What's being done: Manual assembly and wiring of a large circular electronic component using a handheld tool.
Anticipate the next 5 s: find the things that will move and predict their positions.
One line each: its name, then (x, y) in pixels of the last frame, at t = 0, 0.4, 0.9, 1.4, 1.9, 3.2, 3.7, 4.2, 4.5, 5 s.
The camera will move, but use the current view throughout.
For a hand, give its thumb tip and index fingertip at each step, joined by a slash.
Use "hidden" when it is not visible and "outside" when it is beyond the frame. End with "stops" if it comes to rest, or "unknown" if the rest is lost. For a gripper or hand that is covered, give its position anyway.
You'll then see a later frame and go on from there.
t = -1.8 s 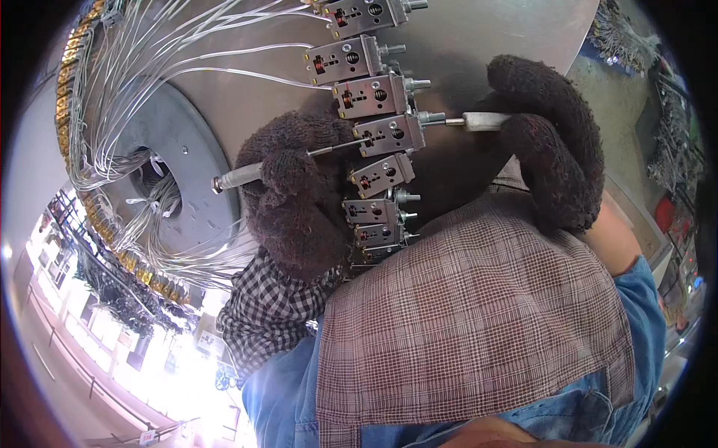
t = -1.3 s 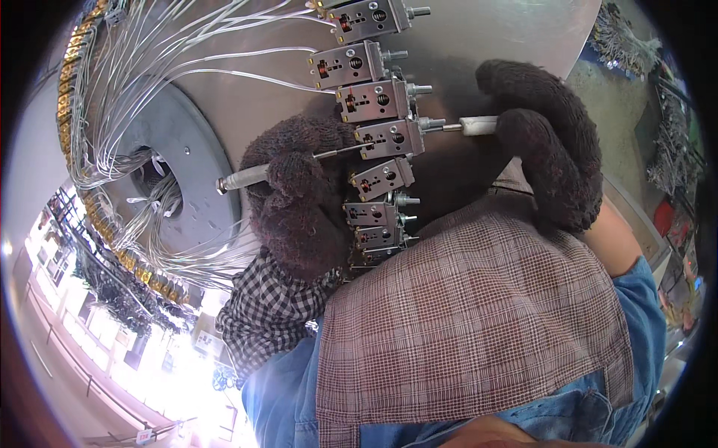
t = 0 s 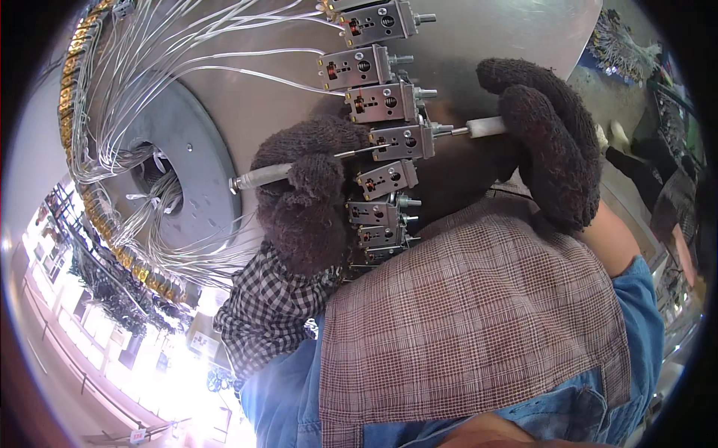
slim screwdriver with grey handle and metal cap: (268, 175) (264, 173) (265, 174) (264, 172) (263, 173) (253, 145) (235, 48) (207, 32) (258, 16) (246, 19)
short screwdriver with white handle: (486, 127) (487, 130) (487, 131) (486, 128) (483, 129) (458, 117) outside outside outside outside
metal thermostat switch with wire: (402, 142) (401, 141) (401, 140) (401, 138) (398, 139) (392, 137) (378, 26) outside outside outside
left hand: (259, 180)/(312, 129) (279, 162)/(336, 131) (292, 173)/(346, 138) (298, 178)/(329, 133) (292, 189)/(340, 143) (289, 143)/(310, 110) (276, 31)/(319, 24) outside outside outside
right hand: (517, 117)/(493, 74) (528, 130)/(501, 78) (517, 124)/(493, 84) (523, 116)/(496, 84) (524, 117)/(496, 77) (498, 106)/(448, 52) outside outside outside outside

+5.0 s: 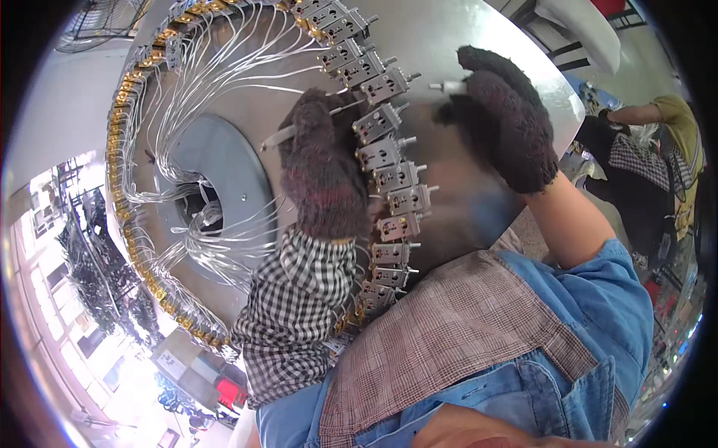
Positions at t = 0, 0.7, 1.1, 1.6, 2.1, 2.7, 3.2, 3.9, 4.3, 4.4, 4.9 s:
short screwdriver with white handle: (454, 87) (458, 77) (446, 72) (440, 71) (439, 69) (431, 68) (420, 68) (444, 64) (434, 64) (433, 64) (442, 65)
metal thermostat switch with wire: (385, 86) (389, 95) (384, 95) (378, 95) (382, 96) (370, 94) (367, 96) (388, 87) (379, 91) (378, 89) (390, 84)
left hand: (315, 104)/(333, 94) (308, 99)/(338, 94) (307, 104)/(341, 101) (311, 102)/(336, 98) (299, 115)/(315, 104) (301, 111)/(322, 99) (298, 114)/(321, 103) (309, 104)/(335, 90) (312, 103)/(342, 96) (313, 108)/(342, 97) (316, 104)/(351, 90)
right hand: (488, 78)/(466, 61) (482, 58)/(459, 34) (476, 57)/(450, 30) (456, 39)/(437, 29) (450, 56)/(432, 36) (449, 38)/(429, 38) (444, 51)/(421, 36) (458, 36)/(441, 41) (461, 48)/(435, 24) (459, 52)/(431, 24) (464, 52)/(443, 28)

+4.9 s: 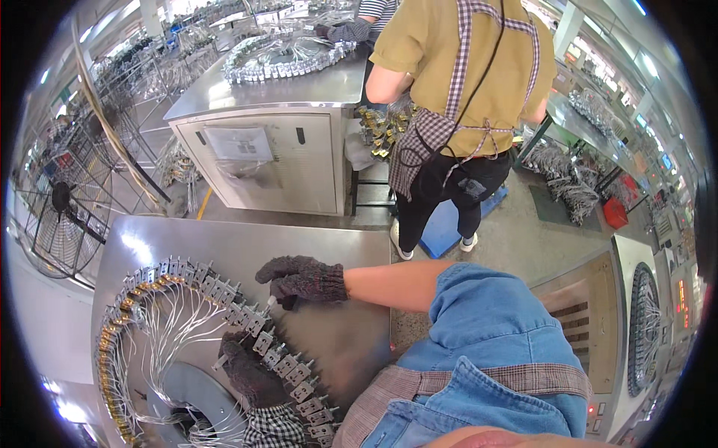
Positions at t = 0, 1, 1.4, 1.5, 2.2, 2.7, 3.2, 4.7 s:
slim screwdriver with grey handle and metal cap: (222, 360) (230, 362) (226, 358) (224, 359) (222, 357) (221, 360) (215, 368) (222, 385)
short screwdriver with white handle: (271, 301) (278, 298) (277, 294) (275, 296) (273, 294) (271, 297) (280, 293) (273, 317)
left hand: (227, 345)/(240, 334) (243, 339)/(243, 330) (233, 341)/(239, 331) (231, 342)/(237, 332) (230, 340)/(235, 331) (229, 343)/(233, 334) (222, 348)/(227, 339) (226, 370)/(231, 360)
right hand: (274, 290)/(263, 281) (275, 278)/(276, 283) (273, 278)/(269, 276) (276, 281)/(268, 278) (269, 280)/(263, 276) (266, 282)/(262, 279) (281, 284)/(270, 276) (271, 305)/(260, 297)

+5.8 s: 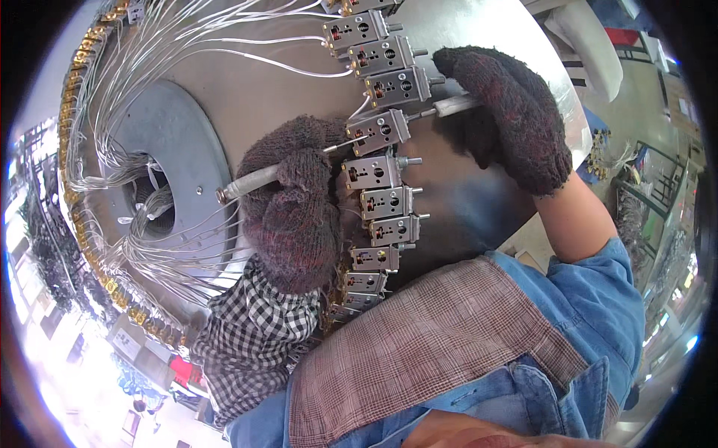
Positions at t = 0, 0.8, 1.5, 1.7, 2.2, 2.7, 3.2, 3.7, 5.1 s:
slim screwdriver with grey handle and metal cap: (255, 180) (250, 178) (248, 179) (248, 194) (249, 212) (248, 203) (248, 201) (294, 161) (263, 172)
short screwdriver with white handle: (453, 105) (453, 108) (454, 110) (464, 109) (454, 164) (458, 165) (452, 165) hidden (464, 149)
metal thermostat switch with wire: (378, 132) (376, 133) (379, 134) (376, 132) (365, 101) stops
metal thermostat switch with wire: (371, 172) (371, 172) (371, 172) (371, 172) (375, 169) (378, 169) (375, 169) hidden (389, 147)
left hand: (271, 168)/(289, 134) (256, 167)/(287, 134) (270, 163)/(296, 129) (255, 187)/(292, 135) (269, 209)/(294, 167) (281, 199)/(307, 158) (299, 199)/(311, 159) (363, 190)/(355, 149) (302, 162)/(323, 136)
right hand: (472, 68)/(447, 69) (479, 71)/(452, 57) (484, 79)/(456, 48) (497, 93)/(475, 58) (486, 164)/(484, 104) (487, 169)/(480, 109) (477, 167)/(475, 121) (512, 135)/(494, 105) (489, 135)/(468, 112)

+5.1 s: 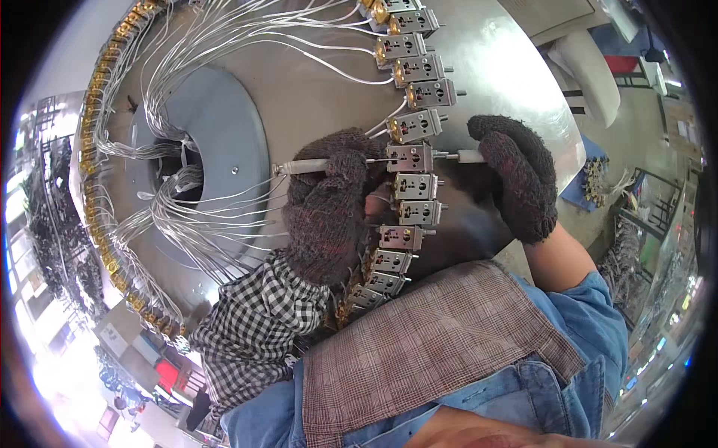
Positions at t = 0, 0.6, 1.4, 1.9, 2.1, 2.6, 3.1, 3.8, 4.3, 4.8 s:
slim screwdriver with grey handle and metal cap: (309, 166) hidden hidden (288, 157) stops
short screwdriver with white handle: (471, 157) hidden hidden (455, 145) stops
metal thermostat switch with wire: (409, 158) hidden hidden (392, 148) stops
left hand: (347, 158)/(359, 143) (382, 122)/(387, 98) (375, 173)/(369, 140) (321, 145)/(341, 132) (358, 167)/(350, 140) (315, 145)/(338, 137) (324, 151)/(337, 136) (335, 149)/(341, 133) (352, 159)/(352, 136) (346, 159)/(342, 135)
right hand: (490, 144)/(474, 129) (480, 111)/(474, 98) (485, 140)/(482, 125) (481, 144)/(470, 108) (482, 146)/(469, 108) (485, 145)/(468, 114) (483, 144)/(468, 113) (480, 142)/(465, 117) (480, 133)/(462, 113) (486, 143)/(468, 106)

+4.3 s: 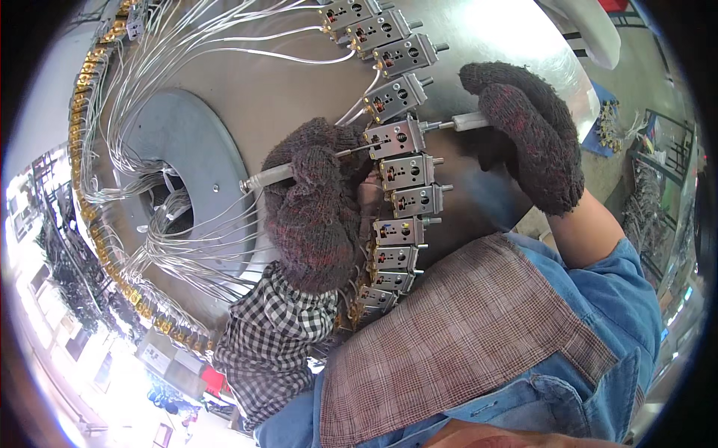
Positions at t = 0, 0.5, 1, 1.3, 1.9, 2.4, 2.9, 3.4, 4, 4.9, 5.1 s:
slim screwdriver with grey handle and metal cap: (275, 175) (273, 171) (273, 174) (277, 174) (273, 176) (275, 206) (277, 195) (267, 197) (269, 193) (277, 201) (275, 200)
short screwdriver with white handle: (470, 121) (474, 120) (471, 121) (472, 121) (469, 120) (486, 158) (467, 163) (462, 160) (462, 156) stops
left hand: (350, 160)/(347, 128) (344, 158)/(336, 129) (323, 161)/(325, 131) (314, 165)/(331, 132) (308, 164)/(325, 131) (299, 199)/(333, 159) (295, 187)/(331, 154) (297, 190)/(321, 154) (291, 186)/(316, 152) (340, 196)/(330, 153) (315, 197)/(323, 155)
right hand: (497, 103)/(473, 81) (509, 118)/(479, 73) (514, 115)/(477, 76) (500, 105)/(475, 84) (505, 103)/(477, 64) (520, 148)/(498, 111) (499, 156)/(477, 120) (494, 144)/(469, 120) (495, 141)/(471, 114) (485, 138)/(460, 127) (499, 136)/(468, 115)

